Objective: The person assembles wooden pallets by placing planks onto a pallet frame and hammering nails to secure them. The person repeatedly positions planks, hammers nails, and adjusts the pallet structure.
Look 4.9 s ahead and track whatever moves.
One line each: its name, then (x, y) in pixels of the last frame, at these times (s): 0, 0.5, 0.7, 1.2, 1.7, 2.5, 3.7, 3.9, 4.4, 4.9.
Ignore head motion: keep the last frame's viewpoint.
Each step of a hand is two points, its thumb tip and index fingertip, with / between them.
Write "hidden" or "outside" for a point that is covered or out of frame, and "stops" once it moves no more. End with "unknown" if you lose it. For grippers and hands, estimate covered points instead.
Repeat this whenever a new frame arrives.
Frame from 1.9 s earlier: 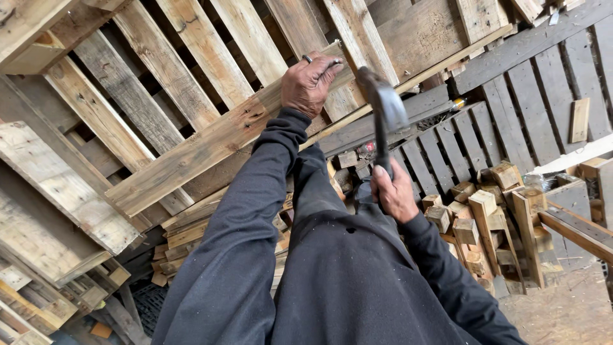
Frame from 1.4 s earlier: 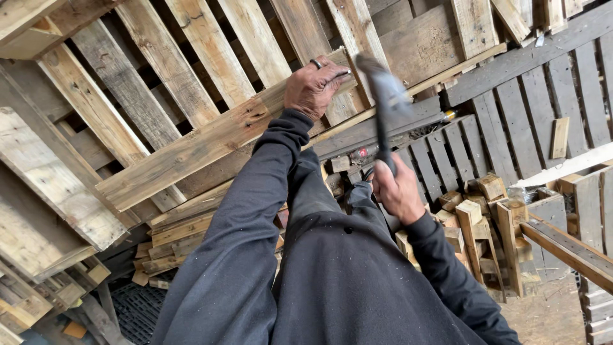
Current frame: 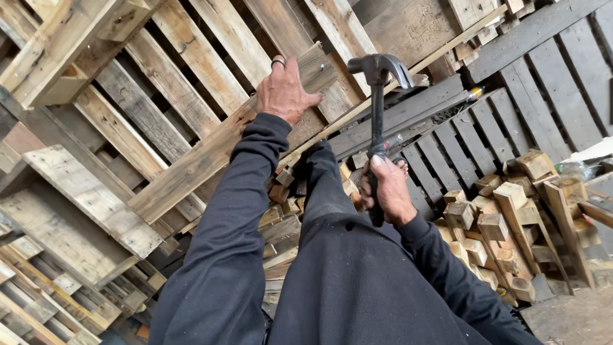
claw hammer with black grip: (377, 120) (389, 120) (564, 163) outside outside (362, 101) (349, 75) (348, 69) (360, 79) (378, 102)
bunch of nails: hidden hidden (270, 66) (278, 53) (276, 53) (284, 73) (367, 163) (375, 163) (361, 152) (289, 80)
left hand: (322, 96)/(292, 62) (313, 90)/(282, 52) (274, 67)/(268, 59) (284, 52)/(284, 53) (277, 53)/(277, 49) (266, 58)/(275, 55) (362, 151)/(367, 147) (368, 153)/(372, 145) (353, 140)/(357, 136) (291, 75)/(294, 77)
right hand: (375, 158)/(367, 172) (387, 162)/(385, 172) (484, 200)/(436, 162) (562, 119)/(505, 126) outside/(590, 90) (377, 139)/(381, 153) (360, 101)/(368, 114) (361, 97)/(369, 110) (370, 108)/(375, 122) (376, 141)/(378, 151)

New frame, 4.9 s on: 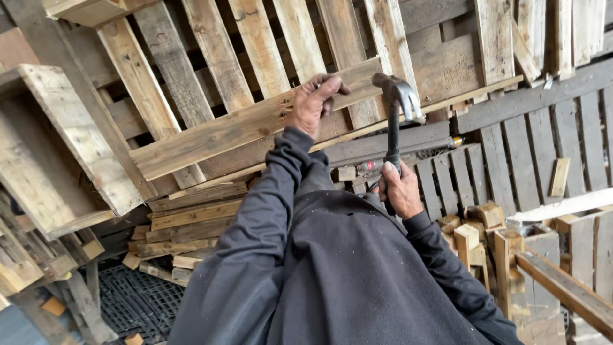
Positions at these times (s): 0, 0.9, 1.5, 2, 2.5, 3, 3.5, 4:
claw hammer with black grip: (394, 129) (415, 119) (387, 117) (389, 119) (397, 130) (389, 114) (352, 34) (336, 32)
bunch of nails: (330, 88) (344, 79) (305, 47) (304, 48) (317, 52) (278, 77) (442, 135) hidden
left hand: (335, 84)/(336, 87) (356, 80)/(354, 75) (306, 37)/(305, 35) (307, 39)/(306, 35) (319, 46)/(318, 43) (269, 63)/(277, 53) (442, 103)/(470, 73) (528, 154)/(552, 113)
right hand: (385, 162)/(382, 170) (400, 163)/(394, 167) (408, 143)/(400, 151) (400, 144)/(404, 162) (396, 155)/(394, 171) (398, 136)/(406, 149) (371, 52)/(376, 59) (352, 49)/(353, 53)

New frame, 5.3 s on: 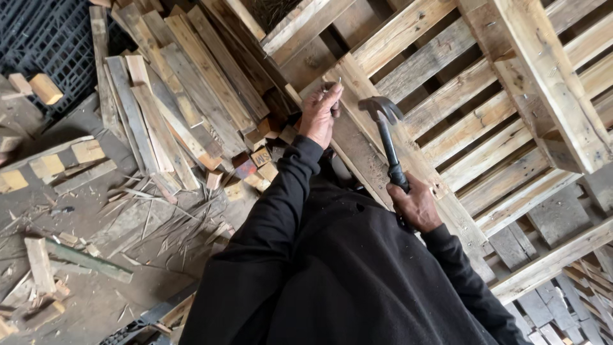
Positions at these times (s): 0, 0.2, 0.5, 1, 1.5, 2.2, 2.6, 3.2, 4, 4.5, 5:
claw hammer with black grip: (390, 151) (397, 154) (394, 152) (409, 151) (415, 114) (403, 109) (410, 138) (365, 160) (404, 151) (386, 172) (398, 154)
bunch of nails: (335, 96) (335, 72) (324, 62) (335, 64) (342, 74) (344, 78) (326, 58) (334, 62) (323, 77) (327, 125) (341, 127)
left hand: (338, 88)/(338, 94) (346, 68)/(345, 72) (339, 56)/(340, 57) (350, 60)/(349, 58) (350, 68)/(351, 63) (356, 70)/(357, 65) (341, 61)/(332, 63) (349, 59)/(341, 57) (333, 72)/(333, 67) (331, 112)/(320, 112) (340, 111)/(348, 118)
right hand: (389, 187)/(393, 184) (388, 187)/(391, 180) (389, 186)/(393, 183) (398, 187)/(401, 184) (403, 163)/(400, 162) (398, 148)/(397, 155) (411, 180)/(420, 176) (399, 181)/(406, 166) (404, 180)/(407, 185) (390, 194)/(395, 200) (401, 180)/(401, 187)

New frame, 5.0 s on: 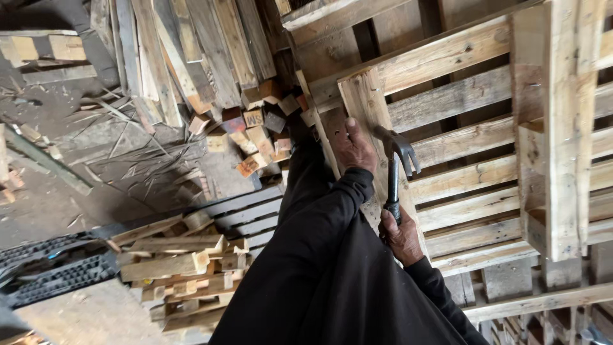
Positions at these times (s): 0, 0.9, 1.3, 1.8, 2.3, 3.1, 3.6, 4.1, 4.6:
claw hammer with black grip: (393, 182) outside outside (568, 65) (440, 112) (401, 181) (392, 161) (414, 156) (450, 144)
bunch of nails: (347, 134) (347, 112) (347, 114) hidden hidden (354, 92) (355, 103) (357, 39) (361, 38)
left hand: (352, 119)/(357, 126) (346, 110)/(339, 108) (347, 104)/(337, 103) (352, 104)/(346, 103) (352, 102)/(345, 102) (368, 92)/(371, 84) (369, 101)/(371, 91) (366, 24)/(354, 27) (353, 23)/(362, 22)
right hand: (386, 210)/(383, 214) outside/(586, 200) (541, 167)/(511, 169) (505, 148)/(492, 146) (437, 171)/(432, 172) (391, 211)/(389, 217) (390, 203)/(388, 208) (413, 202)/(411, 203) (462, 203)/(451, 202)

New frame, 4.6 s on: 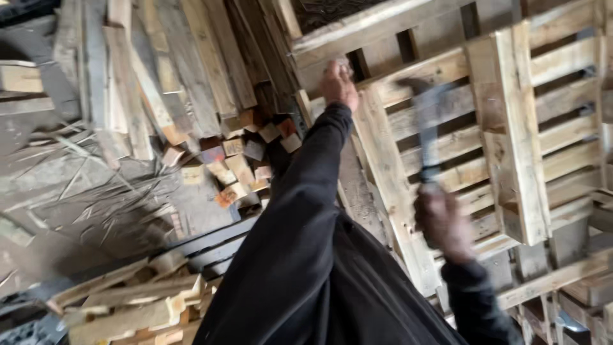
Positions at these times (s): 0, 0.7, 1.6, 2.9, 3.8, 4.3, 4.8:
claw hammer with black grip: (428, 149) hidden (396, 203) (398, 259) (448, 287) (442, 289) (448, 288)
bunch of nails: (345, 69) (348, 72) hidden (380, 190) (391, 149) stops
left hand: (338, 57)/(345, 57) (343, 58)/(351, 55) (347, 51)/(343, 52) (391, 194)/(391, 188) (406, 145)/(407, 134) (397, 143)/(393, 140) (400, 143)/(402, 134)
right hand: (445, 196)/(436, 197) (585, 247)/(555, 225) (389, 243)/(387, 245) (392, 284)/(383, 282) (422, 296)/(415, 289) (424, 295)/(416, 293) (430, 295)/(419, 297)

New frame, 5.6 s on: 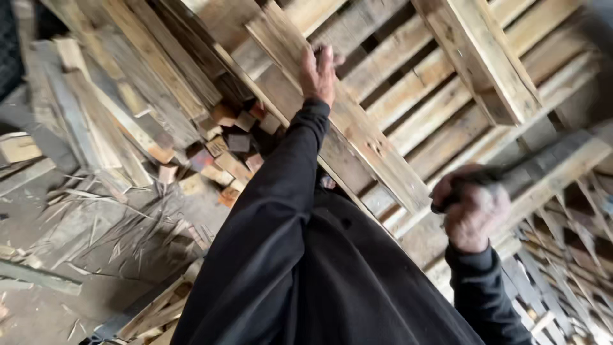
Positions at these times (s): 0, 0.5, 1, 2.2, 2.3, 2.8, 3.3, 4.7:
claw hammer with black grip: (532, 165) (407, 142) (384, 167) (356, 179) (395, 180) (466, 167) (518, 187) (367, 185)
bunch of nails: (322, 56) (306, 136) (311, 140) (335, 127) (335, 122) hidden hidden hidden
left hand: (322, 44)/(325, 53) (297, 115)/(310, 115) (312, 120)/(320, 125) (344, 135)/(348, 129) (344, 124)/(352, 113) (342, 67)/(339, 54) (339, 58)/(337, 52) (339, 58)/(340, 57)
right hand: (467, 198)/(443, 192) (400, 184)/(394, 186) (381, 199)/(373, 204) (354, 211)/(351, 221) (381, 212)/(374, 209) (433, 203)/(406, 209) (507, 195)/(466, 189) (369, 212)/(367, 223)

